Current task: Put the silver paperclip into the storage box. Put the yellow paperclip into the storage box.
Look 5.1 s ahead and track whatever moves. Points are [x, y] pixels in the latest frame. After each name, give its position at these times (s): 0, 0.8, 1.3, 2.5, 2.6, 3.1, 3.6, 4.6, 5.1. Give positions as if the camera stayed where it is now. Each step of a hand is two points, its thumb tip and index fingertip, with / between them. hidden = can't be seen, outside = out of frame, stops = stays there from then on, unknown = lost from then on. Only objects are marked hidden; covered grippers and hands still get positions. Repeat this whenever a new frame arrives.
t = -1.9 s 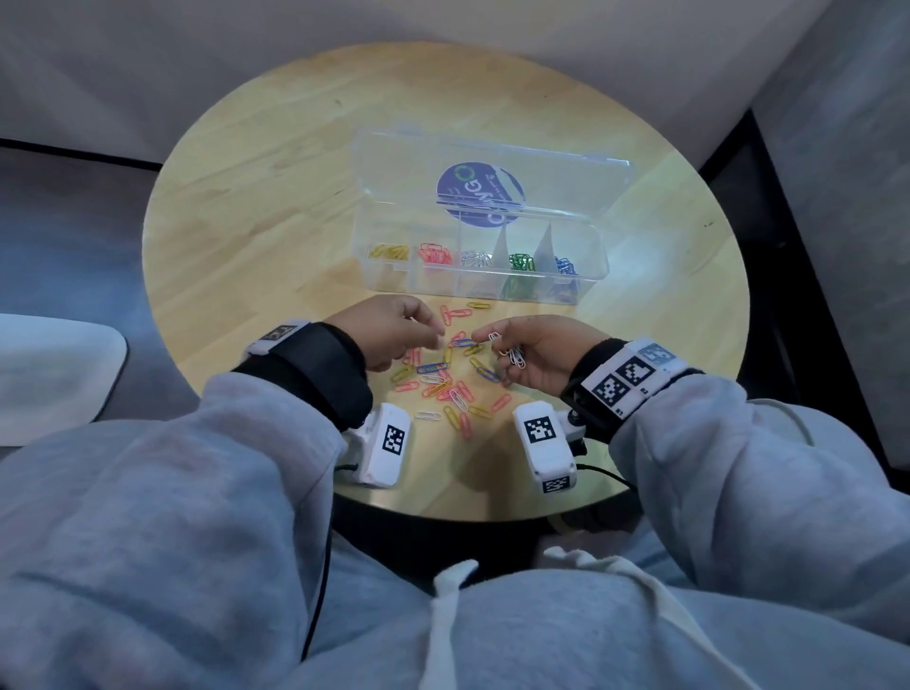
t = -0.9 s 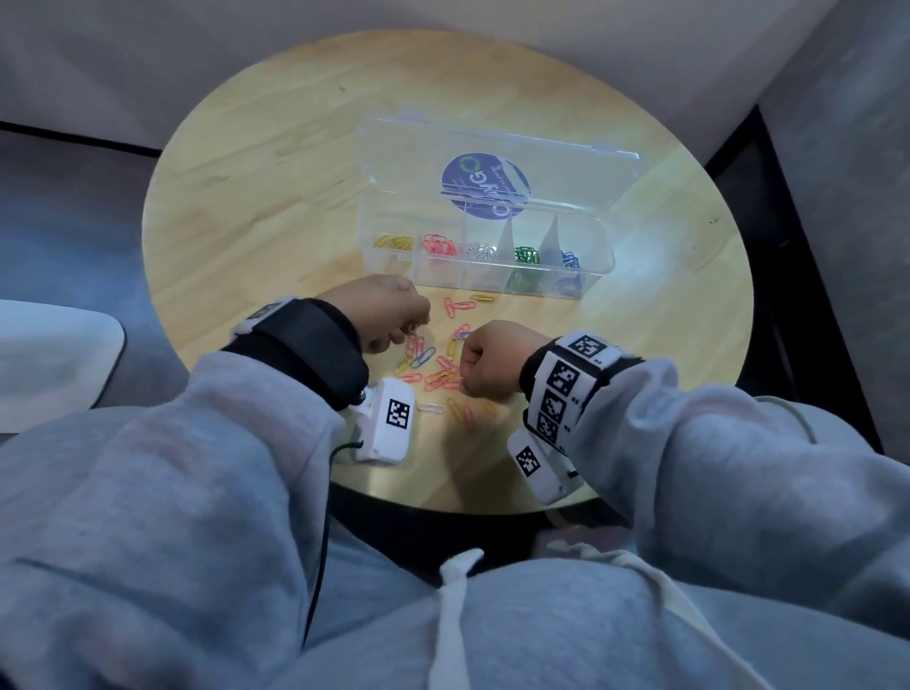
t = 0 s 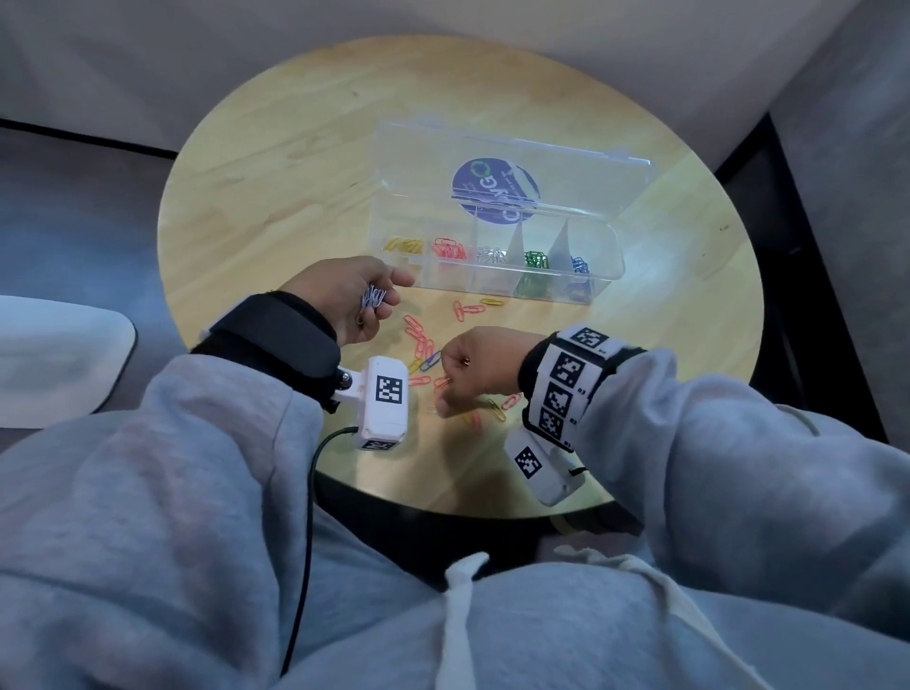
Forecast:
bunch of silver paperclips: [373, 297] [375, 314] [427, 287] [509, 252] [509, 252] hidden hidden hidden hidden
bunch of silver paperclips: hidden [509, 364] [578, 318] hidden hidden hidden hidden hidden hidden
bunch of blue paperclips: hidden hidden hidden hidden hidden hidden hidden [516, 325] [535, 316]
left hand: [385, 291]/[410, 284] [387, 297]/[412, 290] [427, 246]/[462, 261] [500, 215]/[502, 226] [484, 258]/[481, 258] [435, 367]/[438, 360] [439, 347]/[445, 344] [471, 310]/[479, 307] [510, 275]/[517, 282]
right hand: [434, 410]/[461, 382] [478, 353]/[489, 345] [565, 301]/[563, 290] [538, 237]/[524, 236] [534, 271]/[525, 274] [505, 362]/[506, 368] [517, 322]/[506, 312] [502, 313]/[510, 311] [537, 315]/[517, 297]

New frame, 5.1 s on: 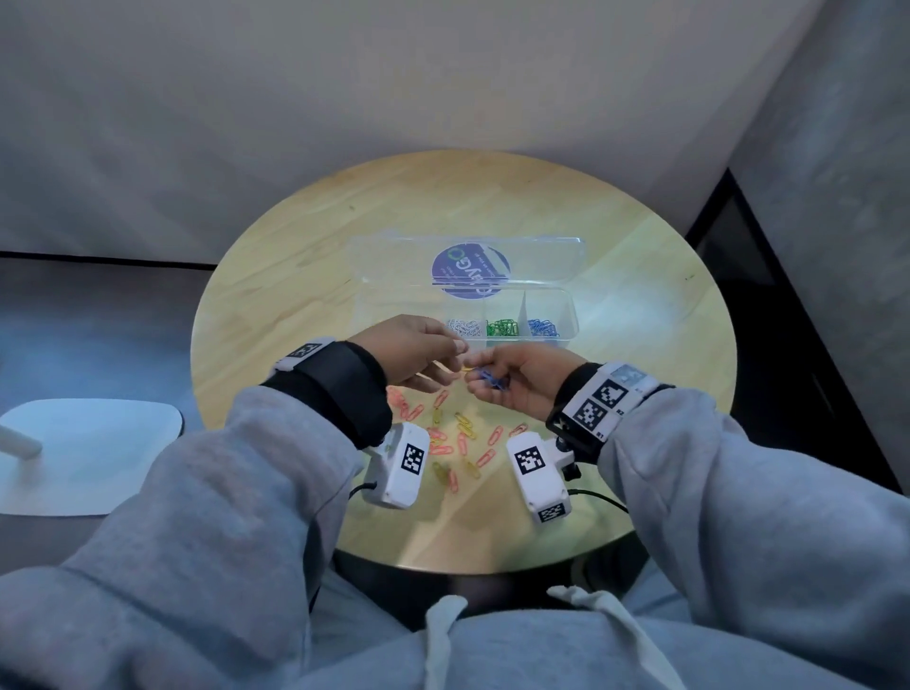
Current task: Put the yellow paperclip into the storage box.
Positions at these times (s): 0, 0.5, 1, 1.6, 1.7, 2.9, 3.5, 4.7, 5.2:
bunch of blue paperclips: [491, 378] [542, 327] hidden hidden hidden hidden hidden hidden hidden
left hand: [459, 347]/[466, 352] [385, 406]/[383, 381] [396, 435]/[385, 431] [393, 440]/[399, 435] [393, 443]/[399, 437] [432, 440]/[438, 433] [437, 443]/[431, 436] [424, 413]/[449, 407] [427, 412]/[432, 411]
right hand: [491, 378]/[468, 365] [575, 312]/[563, 317] [482, 397]/[473, 390] [477, 413]/[464, 406] [472, 412]/[469, 404] [481, 440]/[478, 435] [462, 469]/[468, 454] [486, 393]/[494, 392] [492, 393]/[469, 374]

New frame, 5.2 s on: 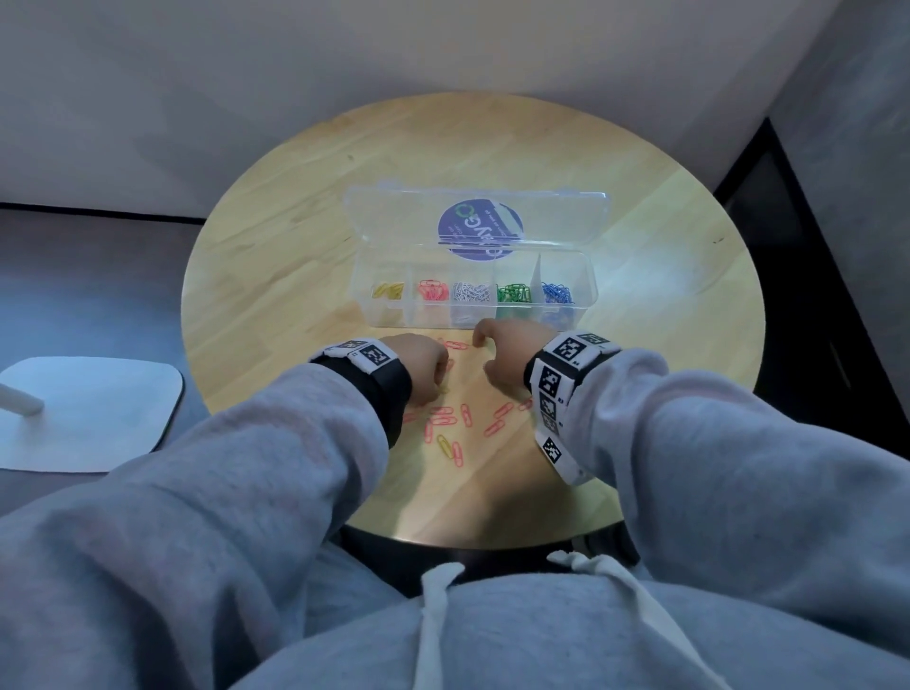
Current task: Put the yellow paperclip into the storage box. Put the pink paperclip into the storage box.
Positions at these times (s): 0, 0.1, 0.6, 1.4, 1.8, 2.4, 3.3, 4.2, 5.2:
bunch of yellow paperclips: hidden hidden hidden [541, 381] [509, 332] [379, 274] [385, 293] hidden hidden
left hand: [432, 382]/[437, 381] [431, 388]/[433, 386] [436, 369]/[448, 362] [443, 444]/[450, 441] [414, 329]/[411, 334] [379, 244]/[382, 245] [398, 398]/[417, 368] [434, 416]/[419, 401] [438, 412]/[433, 412]
right hand: [501, 363]/[476, 342] [500, 360]/[487, 358] [505, 391]/[500, 391] [523, 371]/[523, 369] [508, 319]/[485, 324] [408, 256]/[395, 240] [541, 402]/[534, 388] [492, 419]/[494, 419] [493, 424]/[503, 420]

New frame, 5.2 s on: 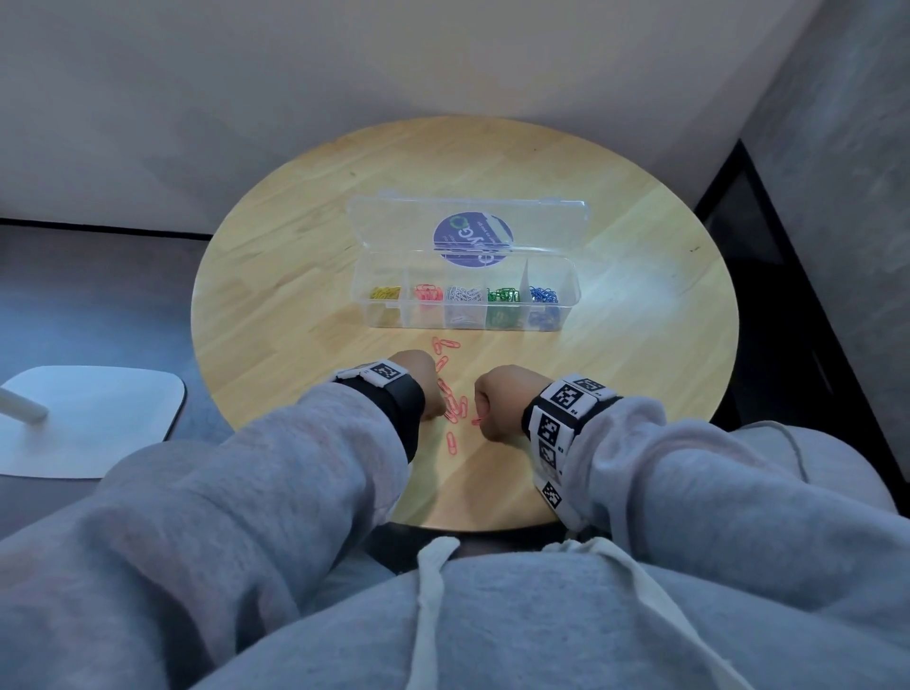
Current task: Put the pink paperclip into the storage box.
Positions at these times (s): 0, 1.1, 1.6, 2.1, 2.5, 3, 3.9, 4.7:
bunch of pink paperclips: hidden hidden hidden hidden [381, 342] hidden hidden [403, 349]
left hand: [432, 405]/[427, 402] [435, 348]/[417, 358] [407, 426]/[403, 408] [405, 371]/[399, 372] [385, 331]/[377, 325] [406, 353]/[432, 339] [429, 357]/[422, 361] [405, 335]/[399, 327]
right hand: [484, 415]/[494, 412] [505, 416]/[513, 414] [505, 421]/[507, 420] [501, 361]/[491, 365] [459, 362]/[464, 339] [461, 356]/[455, 356] [514, 376]/[502, 371] [467, 408]/[461, 401]

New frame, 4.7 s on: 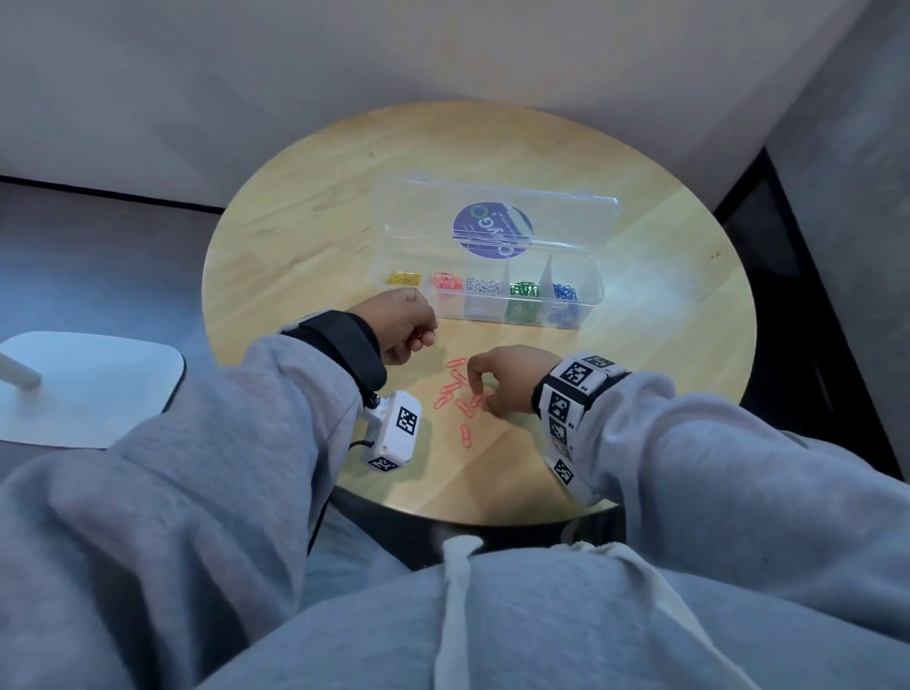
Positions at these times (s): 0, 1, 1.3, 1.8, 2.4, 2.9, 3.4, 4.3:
bunch of pink paperclips: [424, 337] [426, 353] [427, 358] hidden hidden hidden hidden [394, 337]
left hand: [426, 323]/[422, 315] [460, 370]/[460, 367] [443, 347]/[448, 350] [448, 341]/[446, 334] [449, 398]/[445, 388] [445, 389]/[436, 385] [450, 354]/[439, 337] [403, 324]/[426, 325]
right hand: [484, 401]/[477, 394] [503, 399]/[512, 397] [517, 381]/[516, 373] [492, 367]/[505, 366] [470, 387]/[463, 371] [462, 389]/[466, 388] [485, 396]/[486, 393] [472, 440]/[464, 435]

